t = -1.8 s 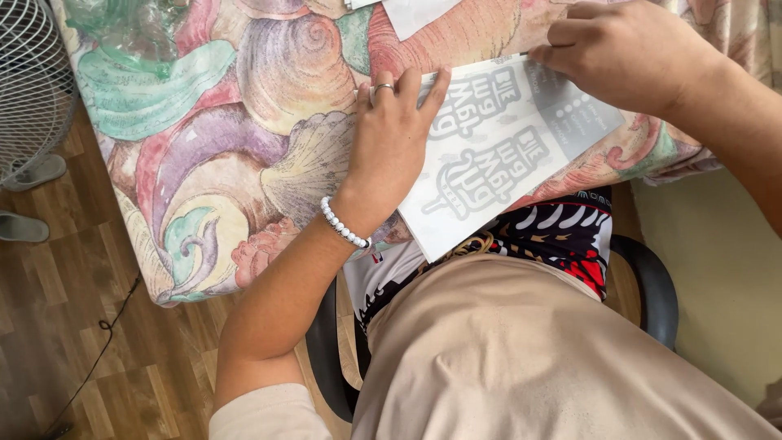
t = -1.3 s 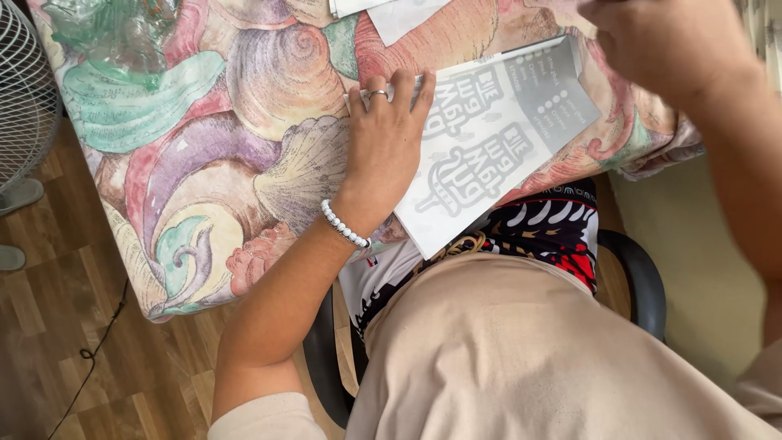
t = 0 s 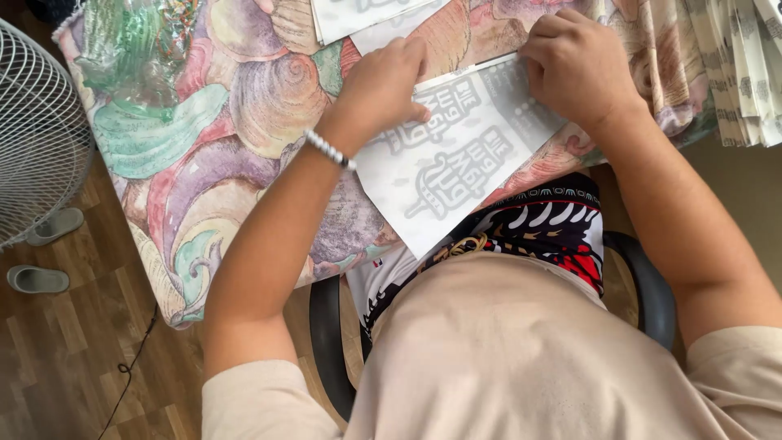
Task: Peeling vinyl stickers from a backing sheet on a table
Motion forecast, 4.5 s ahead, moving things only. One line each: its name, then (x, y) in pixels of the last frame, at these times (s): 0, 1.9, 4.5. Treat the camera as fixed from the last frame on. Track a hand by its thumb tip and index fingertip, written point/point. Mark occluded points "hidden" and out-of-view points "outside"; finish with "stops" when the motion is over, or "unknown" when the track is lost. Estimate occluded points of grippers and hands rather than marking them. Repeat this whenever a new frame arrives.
white paper shawarma wrapper with black print: (455, 144) (436, 133) (441, 132)
left hand: (429, 122)/(415, 83) (346, 129)/(351, 122) (347, 147)/(345, 136)

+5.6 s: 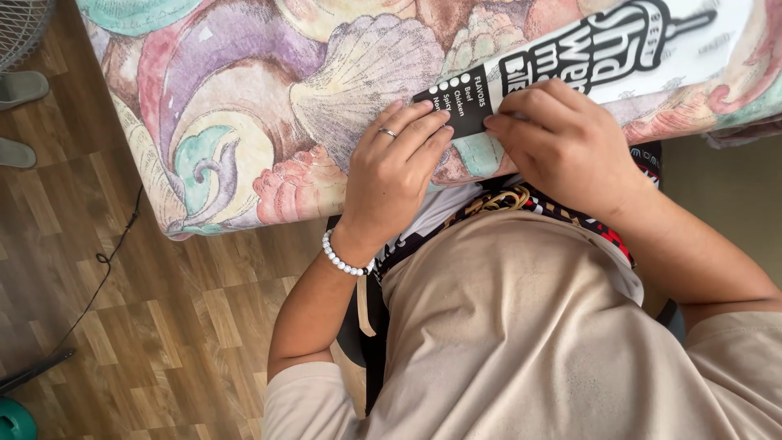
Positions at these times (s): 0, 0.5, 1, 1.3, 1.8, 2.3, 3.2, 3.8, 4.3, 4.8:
white paper shawarma wrapper with black print: (586, 59) (583, 58) (585, 58) (586, 58) (589, 59) (580, 59) (580, 60) (606, 35) (542, 70) (572, 61)
left hand: (441, 138)/(449, 131) (443, 134)/(448, 133) (447, 128)/(452, 120) (442, 130)/(452, 124) (442, 131)/(453, 133) (446, 135)/(476, 118) (461, 130)/(473, 127) (468, 133)/(472, 128) (466, 127)/(478, 119) (458, 139)/(531, 102)
right hand: (500, 119)/(490, 123) (507, 115)/(495, 123) (505, 114)/(497, 124) (504, 120)/(496, 125) (516, 120)/(511, 121) (580, 102)/(573, 106) (625, 97)/(614, 93) (505, 63)/(516, 74) (550, 31)/(579, 58) (611, 51)/(621, 75)

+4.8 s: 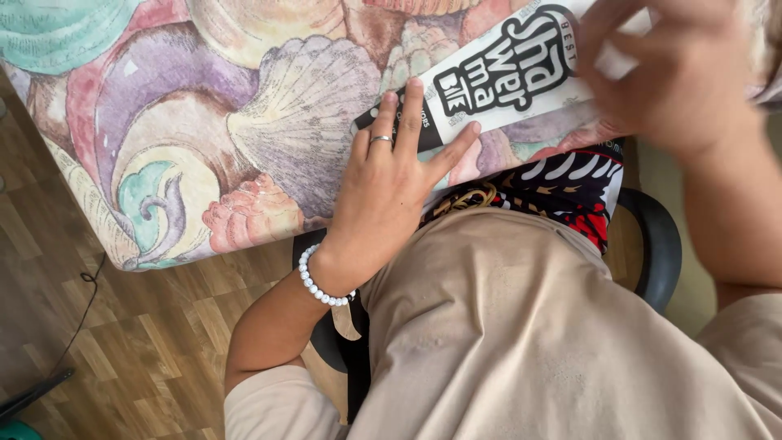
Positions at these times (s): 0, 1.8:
white paper shawarma wrapper with black print: (513, 76) (525, 59)
left hand: (409, 159)/(476, 118) (425, 142)/(458, 124)
right hand: (553, 61)/(566, 84) (587, 20)/(606, 32)

